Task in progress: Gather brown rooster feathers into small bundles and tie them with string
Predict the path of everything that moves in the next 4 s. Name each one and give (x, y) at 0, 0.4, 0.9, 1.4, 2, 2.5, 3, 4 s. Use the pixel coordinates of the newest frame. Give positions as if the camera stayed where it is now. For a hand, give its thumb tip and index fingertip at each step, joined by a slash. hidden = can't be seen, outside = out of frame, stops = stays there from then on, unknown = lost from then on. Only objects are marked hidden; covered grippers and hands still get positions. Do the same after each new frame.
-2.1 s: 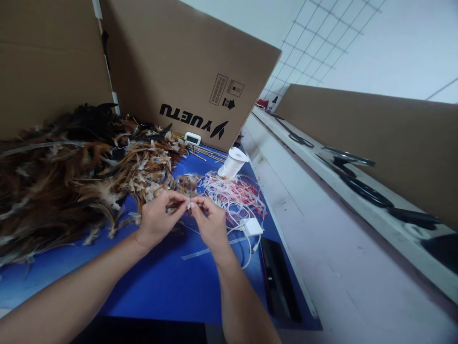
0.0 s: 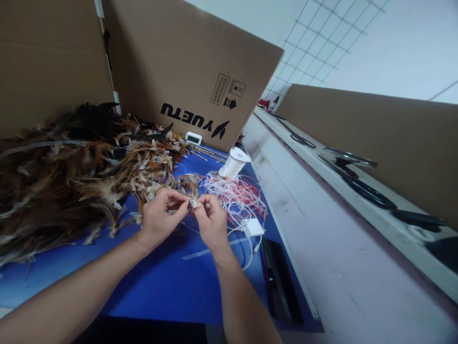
left hand: (186, 203)/(182, 199) (186, 202)/(180, 198) (186, 201)/(177, 197) (191, 204)/(183, 196) (188, 203)/(184, 195) (189, 203)/(189, 200) stops

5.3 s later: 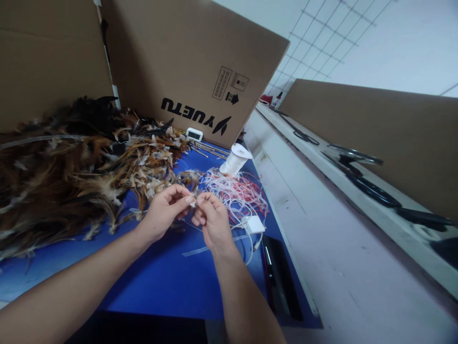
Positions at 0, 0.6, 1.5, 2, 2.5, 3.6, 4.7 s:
small brown feather bundle: (190, 206) (190, 207) (186, 210) (186, 211) (184, 216) (190, 213) (190, 219)
right hand: (197, 198)/(200, 203) (196, 195)/(197, 200) (192, 202)/(192, 205) (193, 201)/(194, 204) (188, 206)/(190, 199) (193, 201)/(195, 207) (193, 202)/(195, 209)

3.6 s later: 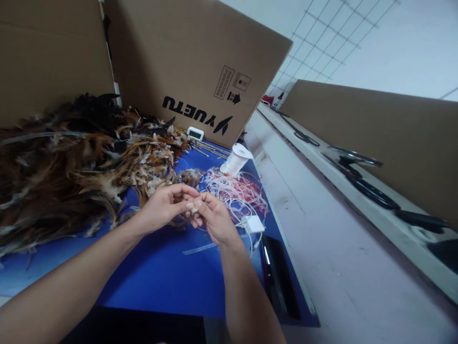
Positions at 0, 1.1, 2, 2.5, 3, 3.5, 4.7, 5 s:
left hand: (199, 204)/(198, 197) (197, 205)/(191, 204) (196, 201)/(190, 202) stops

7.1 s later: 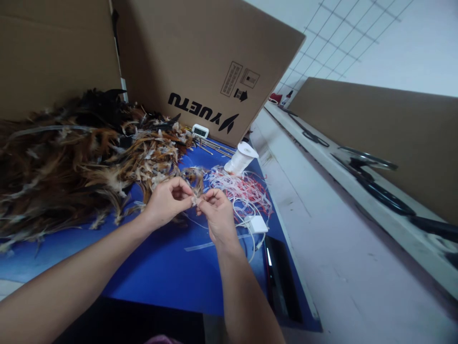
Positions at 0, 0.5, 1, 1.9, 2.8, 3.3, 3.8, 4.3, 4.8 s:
left hand: (196, 199)/(190, 195) (192, 199)/(192, 197) (192, 198)/(192, 196) (196, 198)/(190, 194) (196, 199)/(190, 187) (194, 199)/(191, 181) (196, 199)/(188, 179) stops
right hand: (196, 200)/(208, 197) (196, 200)/(205, 198) (196, 200)/(200, 194) (197, 198)/(199, 197) (198, 199)/(197, 199) (199, 201)/(196, 203) stops

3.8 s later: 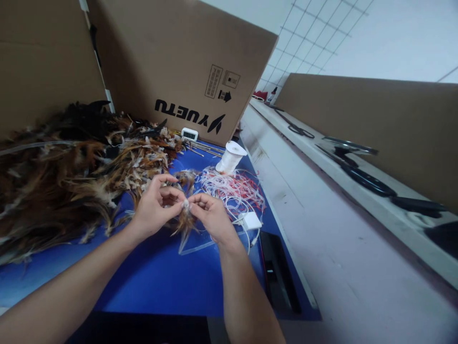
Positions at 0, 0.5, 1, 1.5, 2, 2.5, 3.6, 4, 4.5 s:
small brown feather bundle: (185, 217) (183, 216) (183, 215) (184, 212) (185, 210) (186, 208) stops
left hand: (185, 203)/(175, 183) (185, 202)/(173, 184) (185, 201)/(174, 185) (186, 200)/(171, 184) (186, 199)/(172, 184) (185, 198)/(174, 184) (184, 198)/(173, 186) (183, 196)/(172, 186) (189, 200)/(185, 192)
right hand: (186, 204)/(186, 204) (188, 204)/(185, 205) (188, 204)/(186, 207) (193, 203)/(188, 206) (193, 202)/(190, 206) (196, 201)/(191, 204) stops

